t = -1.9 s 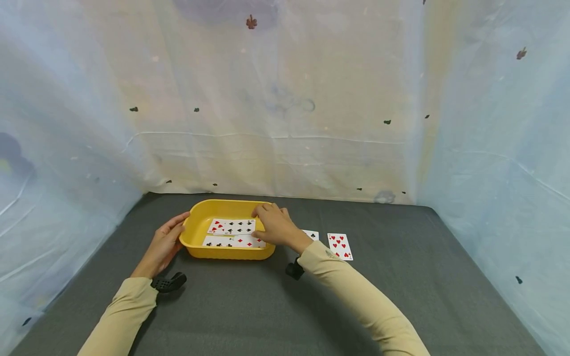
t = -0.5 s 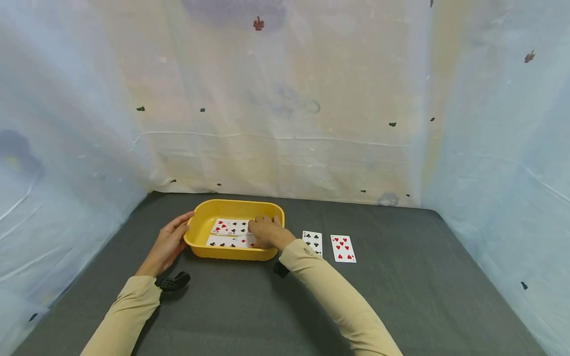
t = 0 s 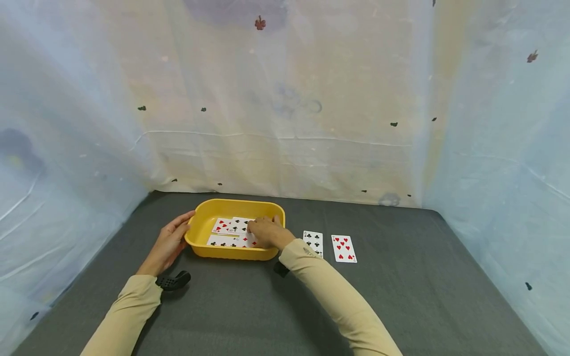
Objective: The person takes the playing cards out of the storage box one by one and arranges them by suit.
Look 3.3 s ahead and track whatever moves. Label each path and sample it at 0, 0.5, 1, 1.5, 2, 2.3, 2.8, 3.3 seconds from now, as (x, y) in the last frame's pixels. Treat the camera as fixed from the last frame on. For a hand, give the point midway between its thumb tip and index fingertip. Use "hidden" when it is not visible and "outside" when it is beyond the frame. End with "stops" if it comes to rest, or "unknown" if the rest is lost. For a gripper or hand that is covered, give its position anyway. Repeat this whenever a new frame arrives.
right hand: (246, 241) (246, 243) (245, 242) (244, 242) (244, 240) (244, 240) (243, 233) (245, 227)

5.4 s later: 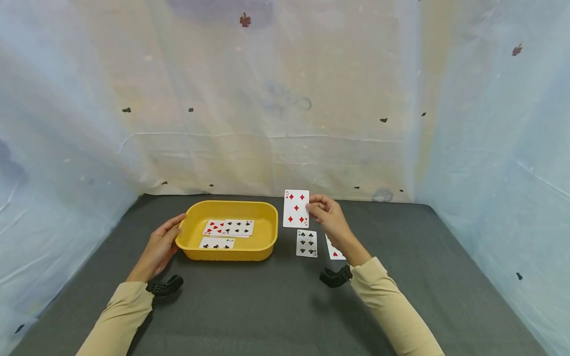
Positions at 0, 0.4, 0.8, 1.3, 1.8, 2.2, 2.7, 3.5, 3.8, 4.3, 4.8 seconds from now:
five of diamonds playing card: (297, 209) (314, 209) (335, 209) (354, 216) (364, 227) (367, 232) (369, 237) (369, 245) stops
right hand: (304, 205) (321, 205) (341, 205) (360, 212) (369, 223) (374, 228) (375, 236) (375, 244) (375, 245) (376, 244) (375, 238)

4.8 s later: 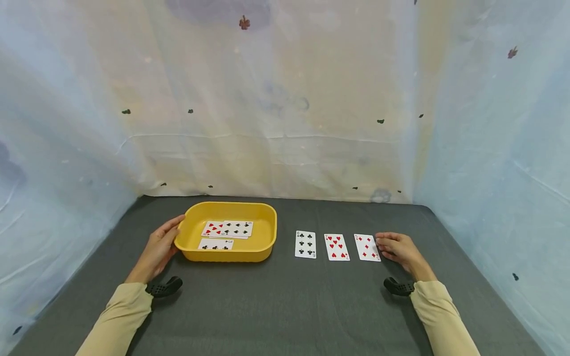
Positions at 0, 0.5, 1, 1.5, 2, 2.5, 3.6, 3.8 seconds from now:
right hand: (374, 239) (367, 230) (359, 220) (343, 215) (325, 207) (300, 203) (251, 209) (244, 210)

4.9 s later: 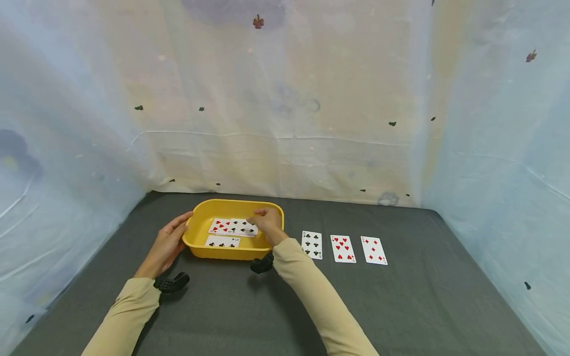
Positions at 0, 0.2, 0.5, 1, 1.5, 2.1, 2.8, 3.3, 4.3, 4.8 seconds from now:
six of spades playing card: (244, 227) (244, 227) (244, 228) (242, 228) (241, 229) (239, 230) (232, 230) (229, 230) (230, 215) (239, 211)
right hand: (246, 217) (246, 220) (248, 222) (248, 231) (247, 232) (246, 233) (241, 228) (239, 225) (239, 216) (245, 214)

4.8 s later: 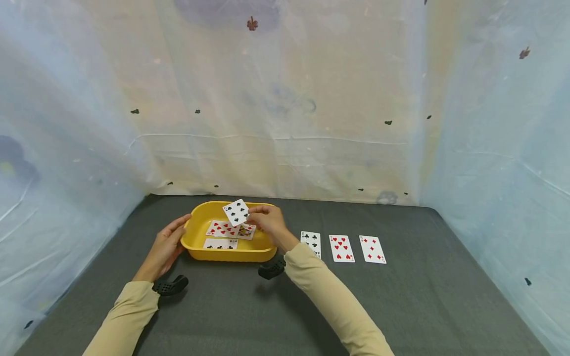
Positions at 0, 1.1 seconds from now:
right hand: (243, 215) (257, 212)

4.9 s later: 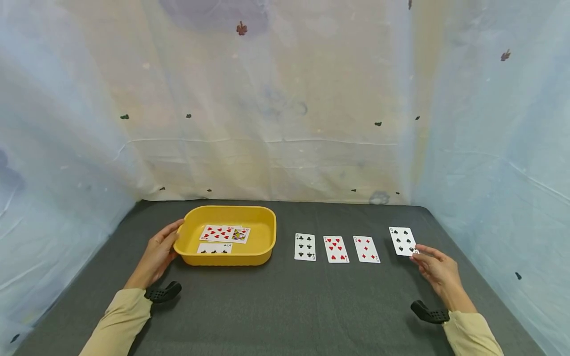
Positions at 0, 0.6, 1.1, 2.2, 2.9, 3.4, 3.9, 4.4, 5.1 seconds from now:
six of spades playing card: (403, 241) (398, 247) stops
right hand: (411, 250) (406, 256) (408, 260) (409, 255) (396, 233) (379, 223) (352, 216) (321, 213) (282, 208)

